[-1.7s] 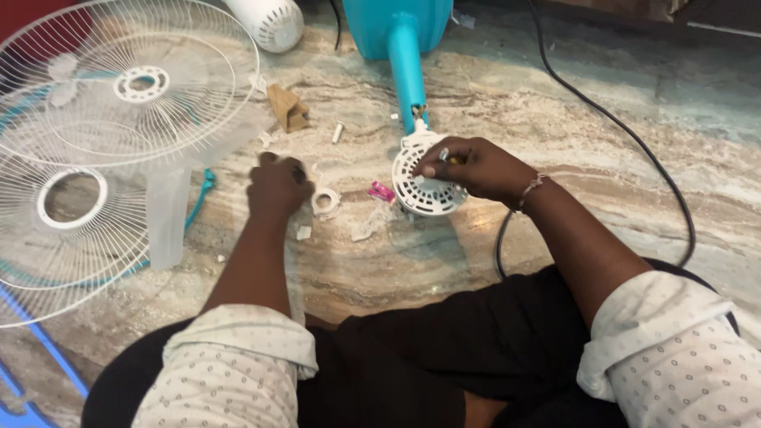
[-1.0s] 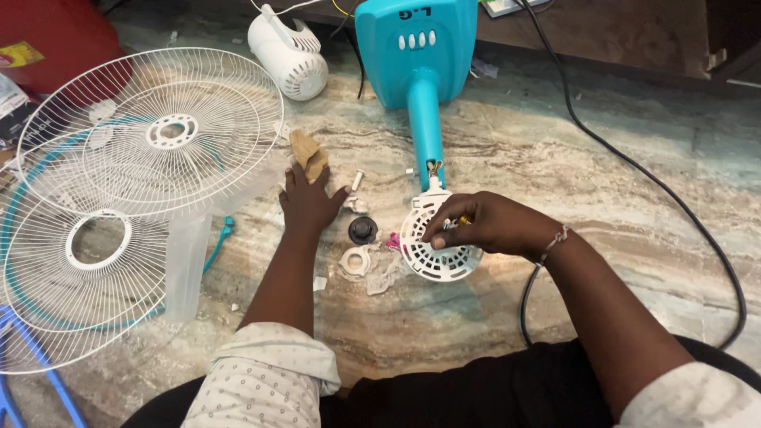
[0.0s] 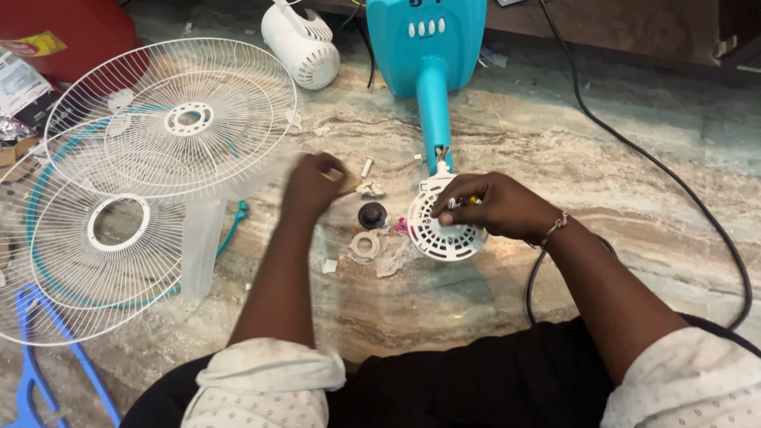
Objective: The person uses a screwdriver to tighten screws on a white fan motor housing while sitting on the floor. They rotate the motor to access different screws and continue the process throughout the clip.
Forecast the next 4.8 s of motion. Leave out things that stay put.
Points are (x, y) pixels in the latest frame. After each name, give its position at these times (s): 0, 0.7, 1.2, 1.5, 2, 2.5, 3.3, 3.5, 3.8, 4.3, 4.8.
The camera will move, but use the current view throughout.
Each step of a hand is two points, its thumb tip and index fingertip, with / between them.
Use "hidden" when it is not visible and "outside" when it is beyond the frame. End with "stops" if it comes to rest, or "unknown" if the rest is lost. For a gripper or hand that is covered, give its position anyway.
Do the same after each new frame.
yellow-handled screwdriver: (473, 200) (481, 195) (476, 199) (475, 200) (473, 197) (487, 217) (484, 212) (480, 215) (489, 213) (519, 226) (511, 226)
white fan motor housing on teal stand: (446, 221) (446, 221) (446, 221) (446, 221) (446, 221) (446, 221) (446, 221) (446, 221) (441, 221) (430, 221) (430, 221)
brown paper scrap: (346, 181) (328, 184) stops
left hand: (345, 176)/(340, 165) (353, 225)/(357, 215) (354, 256)/(354, 231) (356, 228)/(350, 225) (373, 260)/(374, 245) (390, 183)/(388, 180) (440, 169)/(437, 161) (433, 171)/(434, 162) (429, 185)/(421, 166) (418, 186)/(413, 166) (418, 189)/(411, 169)
right hand: (445, 222)/(437, 214) (445, 205)/(437, 200) (440, 211)/(434, 203) (439, 213)/(433, 207) (436, 209)/(430, 201) (482, 184)/(457, 169) (453, 171)/(447, 168) (450, 171)/(445, 169) (458, 171)/(453, 167) (450, 205)/(456, 204) (449, 212)/(456, 214)

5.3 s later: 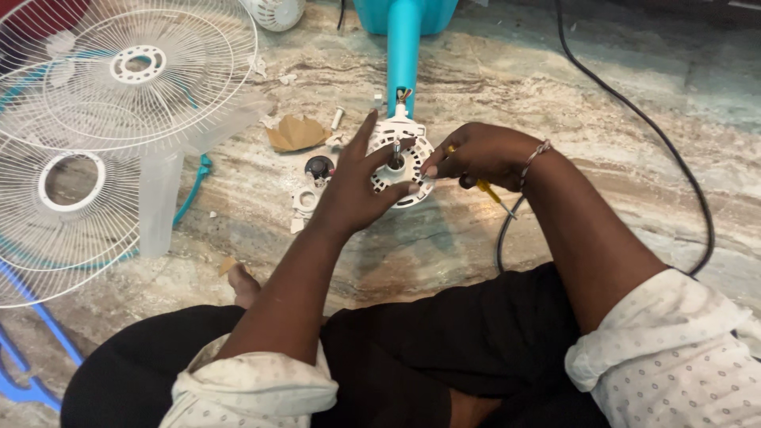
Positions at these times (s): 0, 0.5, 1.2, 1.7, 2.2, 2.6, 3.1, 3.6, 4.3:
yellow-handled screwdriver: (485, 187) (488, 187) (434, 154) (436, 148) (415, 137) (434, 179) (439, 182) (435, 184) (397, 104)
white fan motor housing on teal stand: (398, 166) (398, 164) (401, 165) (394, 169) (377, 161) (370, 162) (366, 161) stops
left hand: (415, 195)/(406, 144) (420, 217)/(403, 157) (421, 215)/(404, 159) (412, 183)/(396, 157) (384, 171)/(373, 137) (376, 164)/(371, 138) (377, 161)/(372, 136) (371, 167)/(364, 137) (373, 173)/(368, 143)
right hand: (432, 174)/(432, 175) (434, 186)/(432, 184) (423, 178)/(432, 177) (416, 171)/(422, 166) (388, 158)/(395, 154) (380, 154)/(394, 155) (381, 156)/(389, 154) (386, 160)/(382, 159) (386, 101)/(384, 75)

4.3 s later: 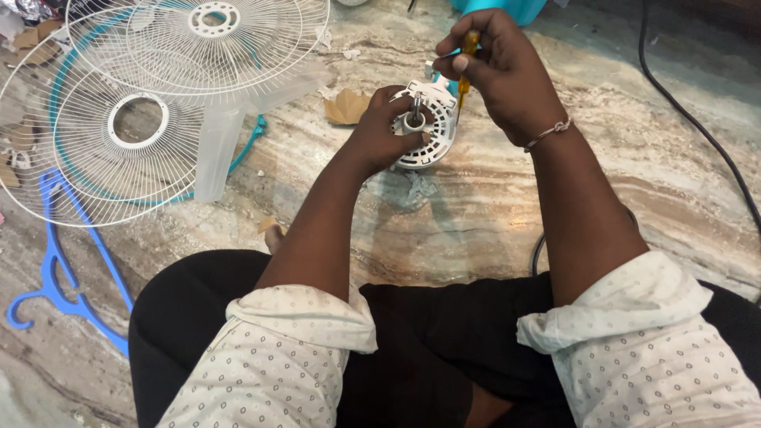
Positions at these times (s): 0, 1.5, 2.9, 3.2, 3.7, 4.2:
yellow-handled screwdriver: (466, 69) (451, 118) (460, 82) (453, 86) (450, 87) (446, 89)
left hand: (424, 144)/(424, 113) (436, 165)/(431, 109) (434, 163)/(424, 113) stops
right hand: (455, 64)/(458, 36) (439, 135)/(447, 121) (455, 60)/(447, 55) (452, 58)/(446, 49) (441, 73)/(444, 59) (430, 92)/(436, 58)

